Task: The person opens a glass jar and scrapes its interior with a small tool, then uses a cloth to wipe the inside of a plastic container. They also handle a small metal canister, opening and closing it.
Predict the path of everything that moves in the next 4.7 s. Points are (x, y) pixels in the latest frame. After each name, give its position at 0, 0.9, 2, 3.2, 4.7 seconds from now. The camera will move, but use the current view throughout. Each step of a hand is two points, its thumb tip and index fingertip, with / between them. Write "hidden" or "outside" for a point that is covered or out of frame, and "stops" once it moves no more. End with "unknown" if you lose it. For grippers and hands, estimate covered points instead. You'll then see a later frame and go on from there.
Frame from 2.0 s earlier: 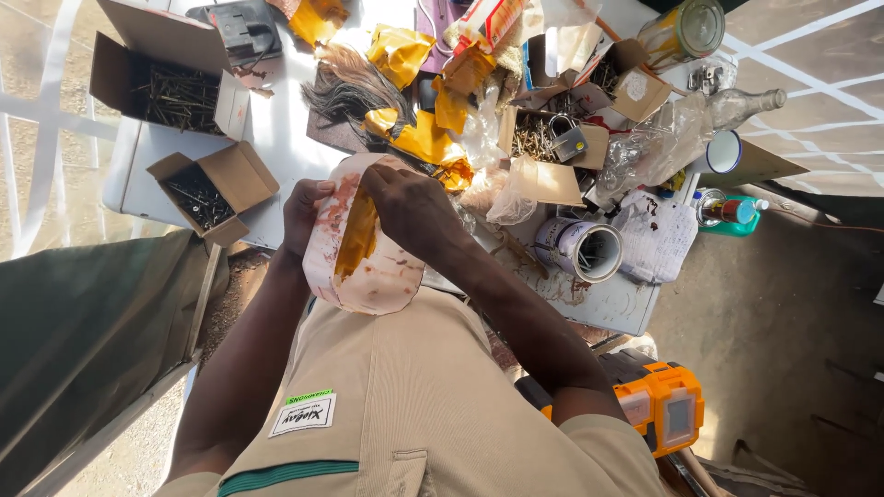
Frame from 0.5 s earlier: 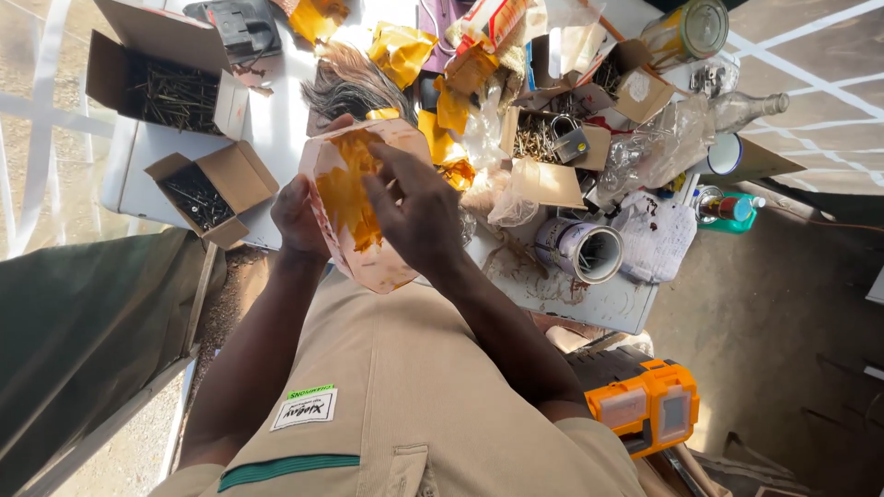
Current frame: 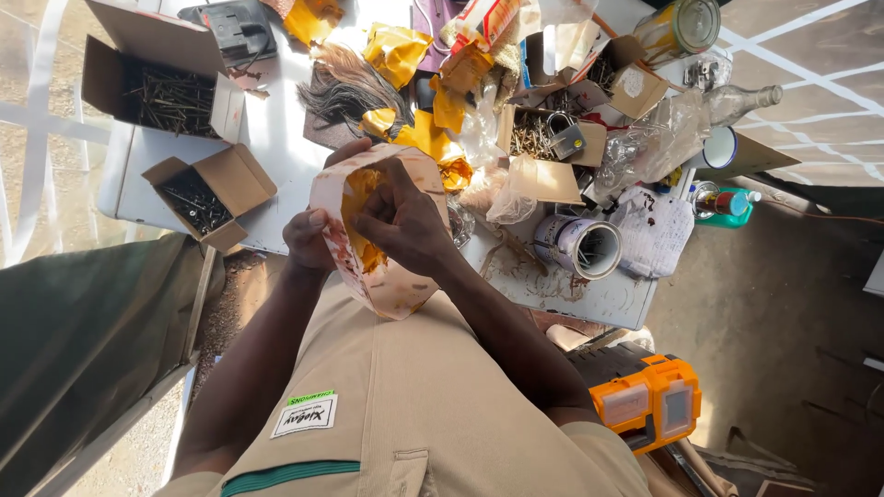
pink plastic container with yellow residue: (378, 229) (377, 224) (390, 230) (362, 205) (378, 244)
left hand: (317, 222)/(358, 140) (333, 230)/(359, 134) (345, 234)/(383, 143) (332, 212)/(349, 117) (319, 190)/(367, 189)
right hand: (357, 222)/(362, 169) (386, 203)/(387, 171) (395, 178)/(398, 192) (370, 175)/(378, 178) (392, 161)/(386, 154)

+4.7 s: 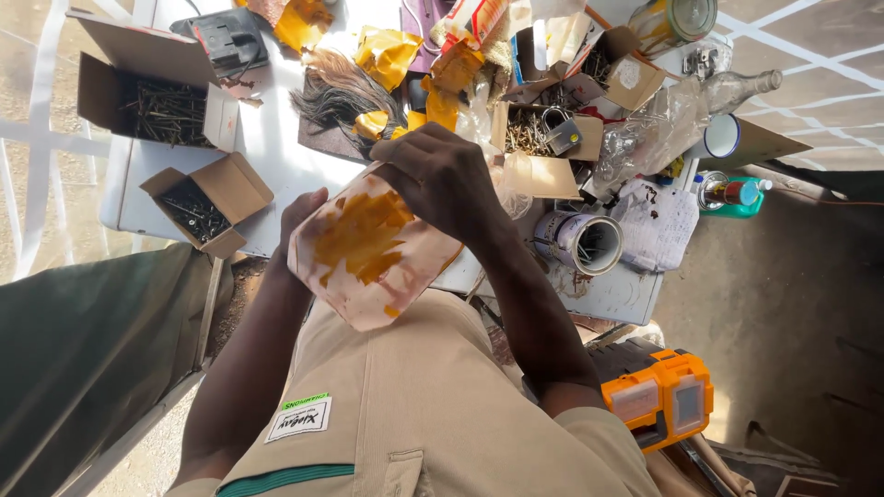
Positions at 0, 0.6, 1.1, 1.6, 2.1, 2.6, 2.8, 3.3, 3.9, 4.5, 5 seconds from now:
pink plastic container with yellow residue: (370, 246) (367, 225) (371, 227) (371, 225) (368, 222) (371, 221) (369, 215) (336, 181) (434, 132) (403, 111) (332, 169)
left hand: (312, 193)/(360, 191) (324, 196)/(357, 193) (334, 198)/(362, 193) (333, 189)/(362, 189) (335, 193)/(367, 184) (336, 188)/(359, 188) (332, 185)/(364, 180) (281, 165)/(334, 143) (449, 217)/(438, 81) (455, 212)/(369, 59) (251, 156)/(280, 104)
right hand: (380, 163)/(374, 156) (354, 219)/(358, 193) (361, 212)/(367, 198) (346, 231)/(350, 228) (368, 212)/(374, 186) (373, 190)/(380, 193) (372, 191)/(374, 196) (440, 139)/(457, 113) (483, 111)/(415, 90) (554, 127)/(480, 89) (472, 122)/(459, 95)

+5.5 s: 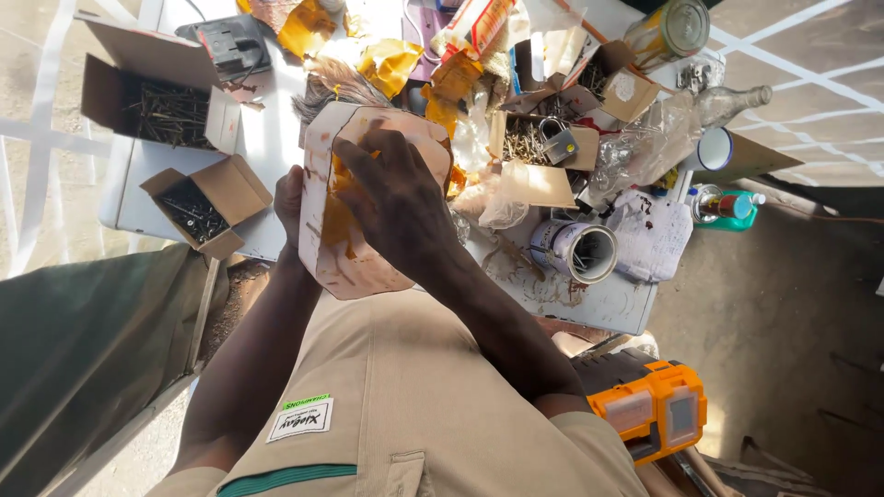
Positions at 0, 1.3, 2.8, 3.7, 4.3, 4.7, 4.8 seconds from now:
pink plastic container with yellow residue: (366, 202) (379, 208) (343, 186) (319, 173) (330, 176) (331, 185) (337, 185)
left hand: (291, 169)/(347, 132) (316, 180)/(351, 156) (307, 184)/(314, 125) (273, 183)/(273, 110) (313, 228)/(278, 100) (316, 241)/(281, 109) (320, 245)/(285, 110)
right hand: (346, 185)/(340, 149) (358, 190)/(358, 192) (438, 136)/(443, 164) (418, 143)/(422, 116) (384, 180)/(380, 184) (382, 193)/(385, 185) (388, 187)/(388, 188)

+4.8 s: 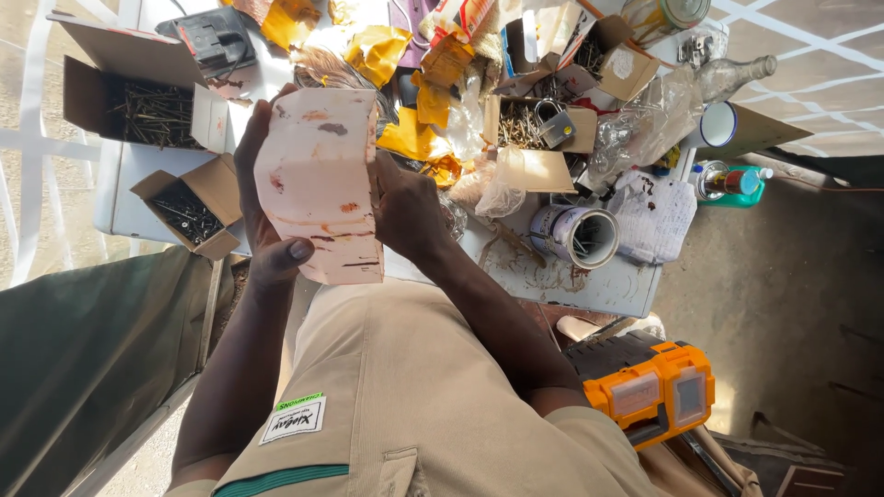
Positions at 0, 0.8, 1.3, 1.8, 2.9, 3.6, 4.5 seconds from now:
pink plastic container with yellow residue: (320, 184) (282, 166) (297, 176) (353, 212) (353, 212) (353, 214) (332, 223)
brownish yellow paint peel: (441, 76) (441, 76) (441, 76) (441, 76) (441, 76) (441, 76) (431, 91)
left hand: (305, 246)/(259, 110) (256, 186)/(253, 99) (261, 180)/(281, 129) (308, 189)/(297, 175) (342, 133)/(338, 121) (300, 197)/(289, 176) (281, 199)/(243, 168)
right hand: (377, 181)/(378, 183) (426, 122)/(416, 128) (410, 126)/(409, 114) (388, 153)/(390, 168) (395, 203)/(408, 208) (347, 221)/(350, 220) (413, 150)/(415, 129)

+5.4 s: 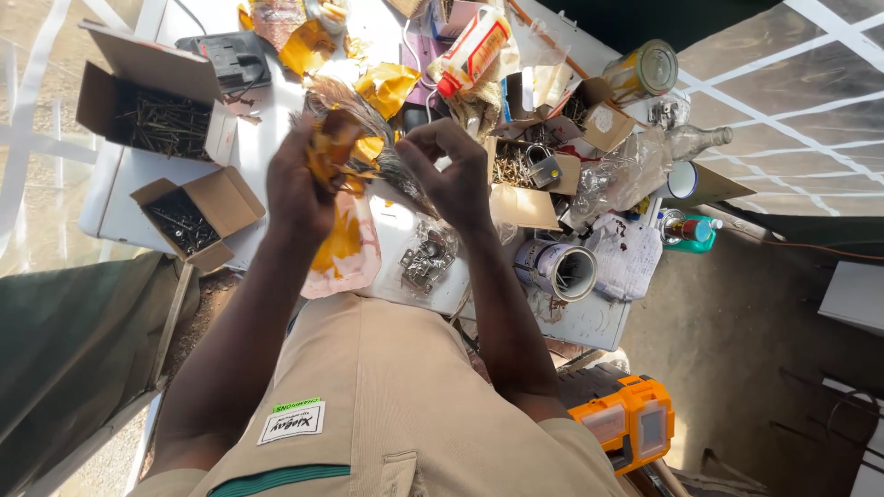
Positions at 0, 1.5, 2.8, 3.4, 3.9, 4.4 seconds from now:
flat yellow paint peel: (325, 159) (337, 160) (273, 192) (269, 182) (266, 173) (267, 171)
left hand: (312, 111)/(327, 129) (320, 108)/(328, 109) (192, 110)/(251, 154) (237, 86)/(278, 106) (232, 105)/(255, 158) (210, 86)/(255, 114)
right hand: (392, 147)/(400, 143) (403, 107)/(401, 94) (294, 70)/(307, 33) (273, 125)/(260, 114) (364, 55)/(364, 54) (255, 111)/(244, 99)

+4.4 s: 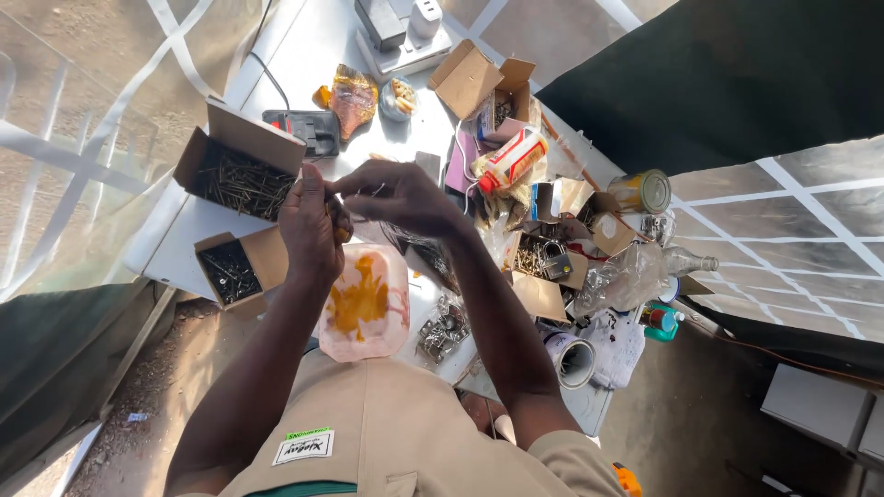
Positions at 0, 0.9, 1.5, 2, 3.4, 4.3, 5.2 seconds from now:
worn paintbrush with yellow paint: (352, 99) (314, 85) (317, 72) stops
flat yellow paint peel: (335, 241) (339, 238) (336, 259) (351, 278) hidden hidden hidden
left hand: (306, 166)/(334, 191) (317, 177)/(338, 215) (298, 180)/(327, 226) (321, 198)/(334, 253) (331, 217)/(320, 254) (315, 202)/(332, 248) (295, 201)/(311, 259)
right hand: (343, 194)/(335, 182) (364, 112)/(368, 111) (452, 226)/(444, 223) (450, 217)/(448, 215) (423, 184)/(423, 186) (387, 184)/(385, 185) (442, 203)/(434, 197)

